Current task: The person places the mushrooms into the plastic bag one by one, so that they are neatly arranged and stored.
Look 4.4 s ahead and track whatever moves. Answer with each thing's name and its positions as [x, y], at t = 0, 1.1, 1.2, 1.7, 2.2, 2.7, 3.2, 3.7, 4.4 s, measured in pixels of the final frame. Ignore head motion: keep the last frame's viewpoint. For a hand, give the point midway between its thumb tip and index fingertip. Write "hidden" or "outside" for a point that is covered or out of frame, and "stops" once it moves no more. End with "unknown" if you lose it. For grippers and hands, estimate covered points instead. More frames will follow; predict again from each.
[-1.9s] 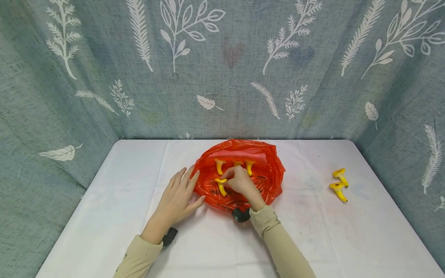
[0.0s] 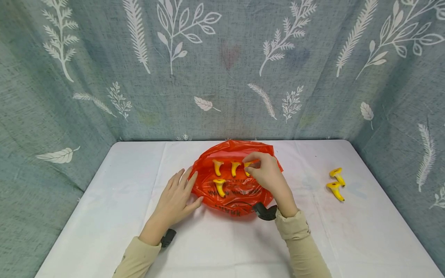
yellow chanterelle mushroom: [335, 191] [335, 191] [335, 191] [335, 191] [335, 190] [334, 190] [328, 183] [316, 176] [284, 167]
right hand: [235, 166] [300, 157] [305, 159] [324, 180] [326, 186] [325, 185] [318, 178] [306, 170] [274, 161]

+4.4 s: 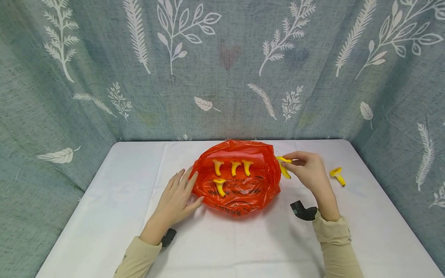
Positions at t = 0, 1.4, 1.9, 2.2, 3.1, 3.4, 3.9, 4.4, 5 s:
yellow chanterelle mushroom: [284, 167] [238, 184] [237, 188] stops
right hand: [274, 161] [230, 178] [230, 183] [229, 183] [239, 171] [251, 165] [280, 154] [306, 151] [324, 172]

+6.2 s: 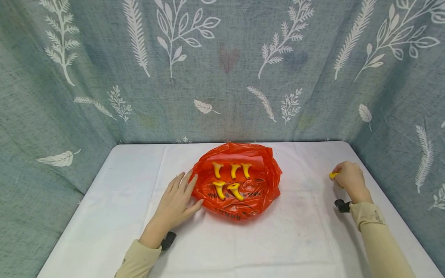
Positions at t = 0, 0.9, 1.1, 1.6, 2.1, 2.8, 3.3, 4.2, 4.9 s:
yellow chanterelle mushroom: [334, 177] [328, 172] [323, 170] [308, 167] [289, 160] [256, 167] [250, 180] [253, 189] [251, 188]
right hand: [325, 176] [317, 168] [313, 166] [299, 162] [281, 156] [248, 163] [242, 175] [245, 186] [244, 184]

